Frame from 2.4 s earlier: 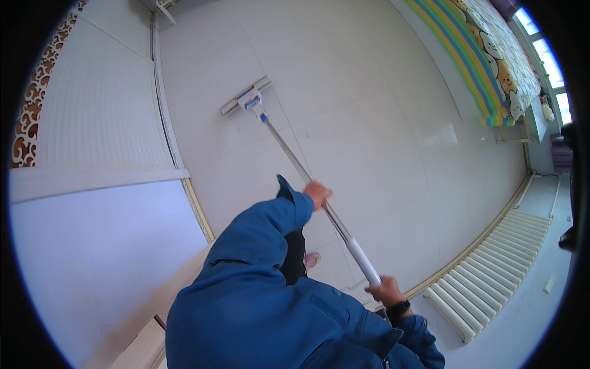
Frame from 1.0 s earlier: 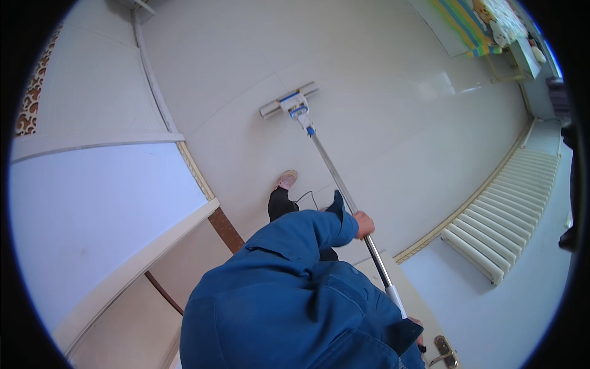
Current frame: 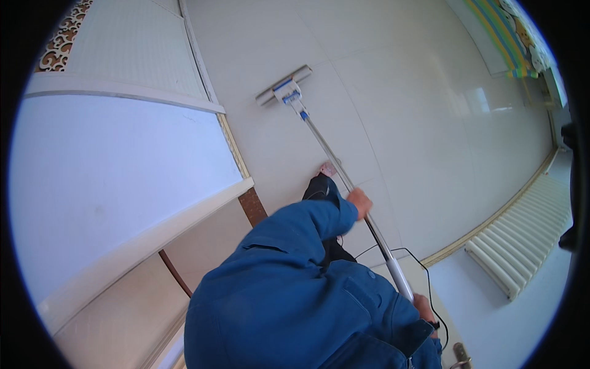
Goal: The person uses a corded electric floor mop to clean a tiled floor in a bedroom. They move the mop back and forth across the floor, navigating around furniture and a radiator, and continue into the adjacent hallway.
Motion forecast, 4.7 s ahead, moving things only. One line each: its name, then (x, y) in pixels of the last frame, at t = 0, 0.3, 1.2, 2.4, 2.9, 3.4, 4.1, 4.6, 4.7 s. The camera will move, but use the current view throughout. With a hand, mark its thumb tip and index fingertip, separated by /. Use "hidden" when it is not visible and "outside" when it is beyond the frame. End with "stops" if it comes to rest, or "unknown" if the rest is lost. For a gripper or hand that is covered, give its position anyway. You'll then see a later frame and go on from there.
sponge mop with metal pole and white grip: (339, 169) (366, 233) (257, 114) (349, 245) (329, 211) (260, 104) (240, 93) (204, 75) (201, 79)
left hand: (363, 208)/(362, 208) (390, 291)/(392, 287) (281, 141)/(283, 136) (372, 261)/(373, 260) (362, 261)/(364, 260) (290, 134)/(291, 134) (273, 137)/(278, 130) (227, 133)/(234, 125) (222, 135)/(229, 125)
right hand: (404, 306)/(410, 302) (425, 363)/(426, 362) (315, 215)/(319, 192) (414, 345)/(420, 332) (407, 341)/(409, 336) (318, 187)/(321, 190) (331, 285)/(345, 263) unknown

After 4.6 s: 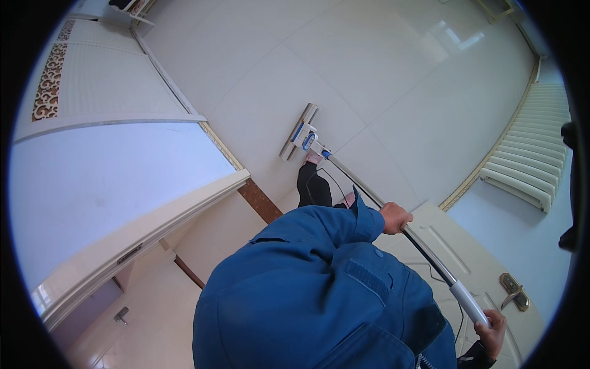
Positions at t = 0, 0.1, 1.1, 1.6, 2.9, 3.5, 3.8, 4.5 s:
sponge mop with metal pole and white grip: (371, 195) (364, 195) (351, 75) (369, 202) (410, 132) (433, 76) (455, 14) (448, 138)
left hand: (398, 226)/(400, 221) (393, 227)/(396, 221) (360, 116)/(364, 114) (369, 263)/(372, 257) (408, 187)/(407, 187) (430, 122)/(431, 122) (443, 36)/(447, 34) (437, 193)/(438, 190)
right hand: (476, 322)/(480, 316) (466, 327)/(470, 322) (391, 237)/(391, 238) (389, 360)/(389, 358) (422, 299)/(420, 301) (474, 207)/(474, 216) (483, 77)/(481, 84) (459, 299)/(451, 301)

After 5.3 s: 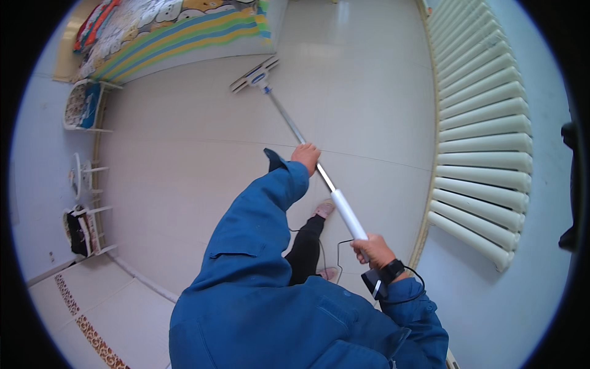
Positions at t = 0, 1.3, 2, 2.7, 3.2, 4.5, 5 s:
sponge mop with metal pole and white grip: (301, 139) (414, 123) (445, 38) outside outside outside outside
left hand: (315, 163)/(317, 160) (436, 162)/(433, 152) (431, 62)/(432, 63) outside outside outside outside
right hand: (355, 247)/(357, 250) (533, 195)/(530, 197) unknown

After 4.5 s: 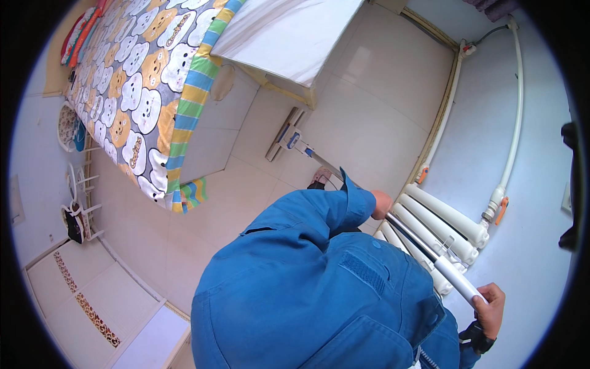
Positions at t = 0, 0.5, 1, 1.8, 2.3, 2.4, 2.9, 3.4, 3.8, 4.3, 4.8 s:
sponge mop with metal pole and white grip: (391, 219) (363, 178) (362, 182) (357, 191) (375, 216) (376, 216) (417, 215) (418, 164) (401, 101) (383, 107) (366, 157)
left hand: (377, 213)/(379, 214) (349, 178)/(353, 177) (376, 203)/(379, 205) (343, 190)/(347, 188) (385, 239)/(386, 240) (389, 244)/(390, 245) (404, 240)/(406, 243) (400, 191)/(402, 192) (384, 99)/(387, 98) (368, 104)/(371, 102) (355, 181)/(356, 181)
right hand: (475, 295)/(478, 295) (454, 244)/(457, 244) (476, 281)/(477, 282) (454, 249)/(455, 247) (466, 330)/(467, 329) (463, 338)/(464, 337) (439, 355)/(438, 355) (425, 309)/(428, 301) (417, 173)/(419, 170) (405, 179)/(406, 173) (376, 296)/(380, 291)

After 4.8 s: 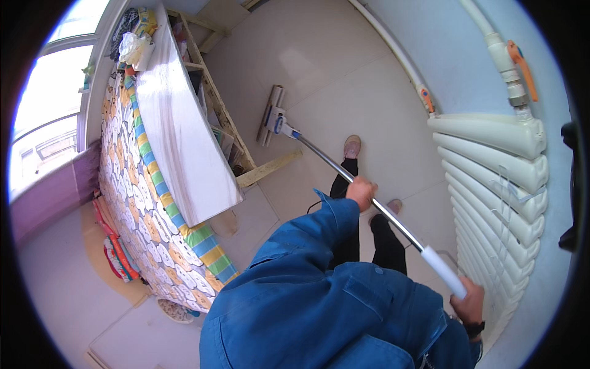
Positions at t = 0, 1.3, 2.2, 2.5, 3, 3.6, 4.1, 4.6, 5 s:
sponge mop with metal pole and white grip: (348, 176) (387, 134) (370, 76) (361, 84) (385, 224) (399, 236) (391, 193) (363, 84) (379, 81)
left hand: (369, 193)/(370, 192) (397, 169)/(407, 158) (384, 107)/(384, 108) (355, 84)/(360, 81) (388, 247)/(387, 246) (404, 266)/(405, 264) (401, 231)/(401, 230) (377, 113)/(381, 105) (387, 114)/(393, 94)
right hand: (456, 295)/(458, 287) (422, 292)/(422, 291) (418, 221)/(420, 223) (397, 173)/(400, 177) (402, 353)/(406, 351) (417, 358)/(422, 358) (419, 337)/(431, 332) (420, 209)/(422, 215) (424, 198)/(423, 208)

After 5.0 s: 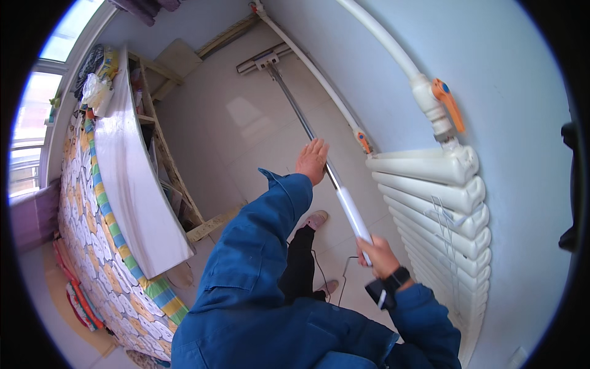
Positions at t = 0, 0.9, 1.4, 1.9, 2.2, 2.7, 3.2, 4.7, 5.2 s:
sponge mop with metal pole and white grip: (312, 137) (384, 314) (361, 253) (331, 216) (362, 295) (376, 318) (373, 273) (379, 288) (351, 281)
left hand: (322, 165)/(327, 146) (383, 352)/(387, 348) (362, 266)/(363, 265) (334, 228)/(338, 224) (370, 310)/(371, 308) (381, 346)/(385, 340) (364, 252)/(369, 241) (379, 289)/(380, 289) (357, 279)/(361, 276)
right hand: (358, 239)/(359, 248) outside (391, 346)/(389, 351) (375, 314)/(373, 318) outside outside (393, 334)/(391, 335) (398, 356)/(397, 356) (391, 342)/(390, 342)

